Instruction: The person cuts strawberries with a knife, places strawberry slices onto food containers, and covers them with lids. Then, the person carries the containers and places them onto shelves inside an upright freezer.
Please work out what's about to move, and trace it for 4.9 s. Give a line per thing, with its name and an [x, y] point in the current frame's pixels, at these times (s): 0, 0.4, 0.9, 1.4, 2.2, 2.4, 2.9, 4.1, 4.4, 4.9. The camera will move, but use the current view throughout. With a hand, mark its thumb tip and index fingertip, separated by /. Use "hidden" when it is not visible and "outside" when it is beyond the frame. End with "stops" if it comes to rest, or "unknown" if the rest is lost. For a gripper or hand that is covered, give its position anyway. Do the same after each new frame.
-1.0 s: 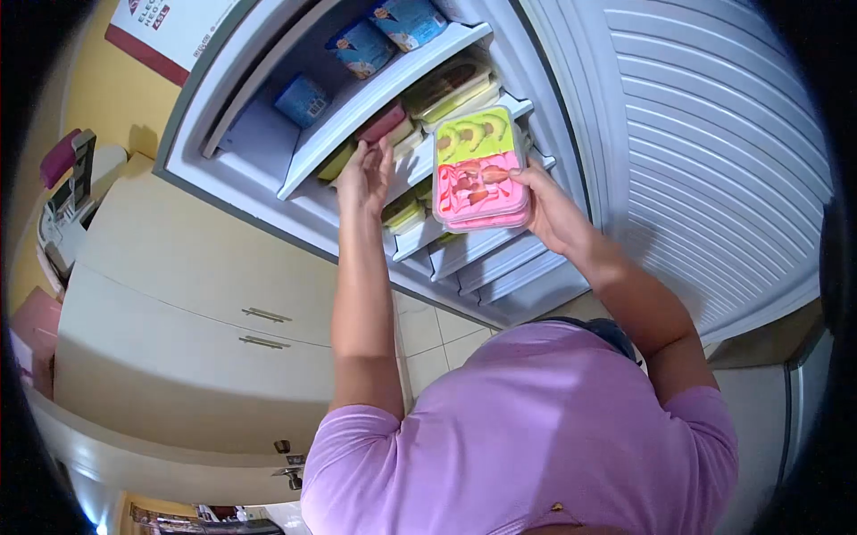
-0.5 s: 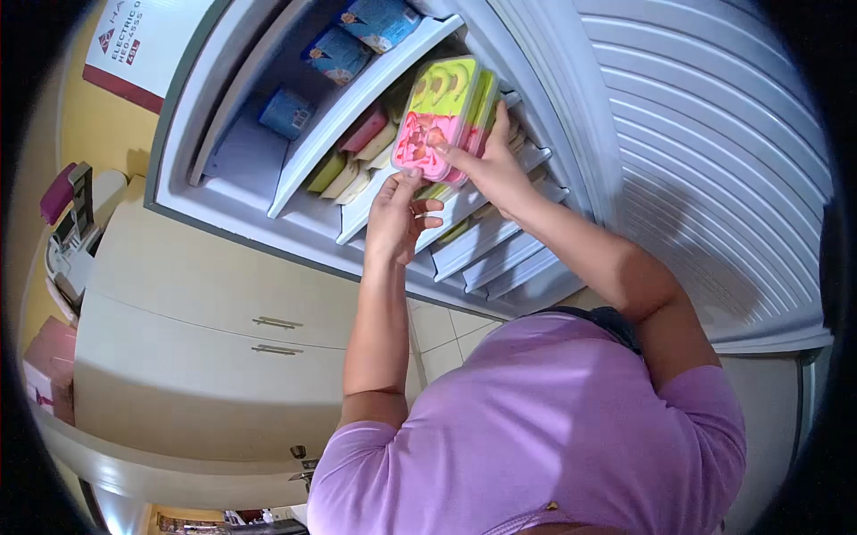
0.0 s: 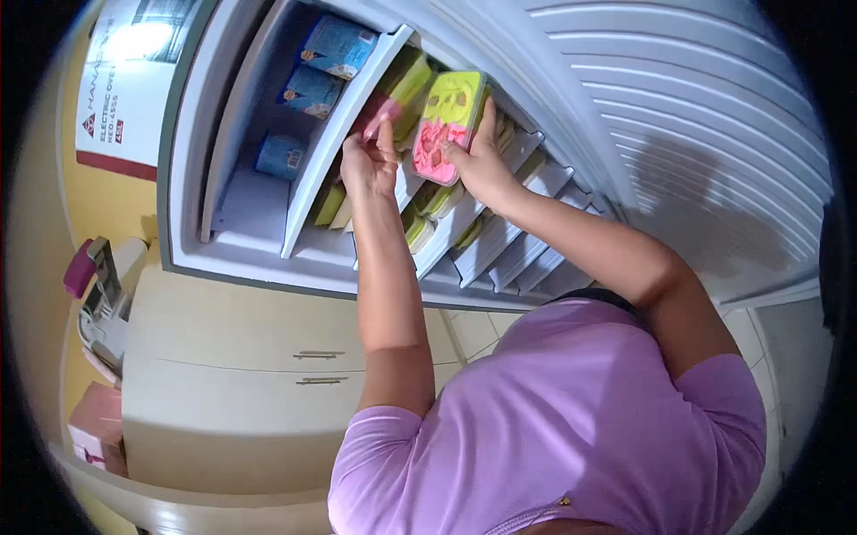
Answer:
pink and green dessert container: [394, 96] [386, 81] hidden hidden hidden hidden hidden hidden hidden hidden
pink and green dessert container: [449, 126] [473, 127] [482, 136] [484, 137] [449, 114] [407, 98] hidden hidden hidden hidden
upright freezer door: [690, 140] [690, 140] [690, 140] [690, 140] [690, 140] [690, 140] [690, 140] [677, 43] [705, 199] [420, 420]
left hand: [354, 128]/[366, 113] [345, 89]/[353, 79] [354, 78]/[365, 73] [355, 74]/[363, 66] [426, 130]/[418, 106] [417, 135]/[399, 106] [375, 79]/[364, 72] [550, 487]/[548, 487] outside outside
right hand: [445, 144]/[493, 99] [468, 141]/[517, 105] [481, 150]/[522, 116] [485, 152]/[524, 116] [450, 127]/[490, 92] [418, 90]/[447, 86] [568, 146]/[564, 141] [806, 211]/[800, 218] [706, 394]/[708, 394] [486, 515]/[484, 493]

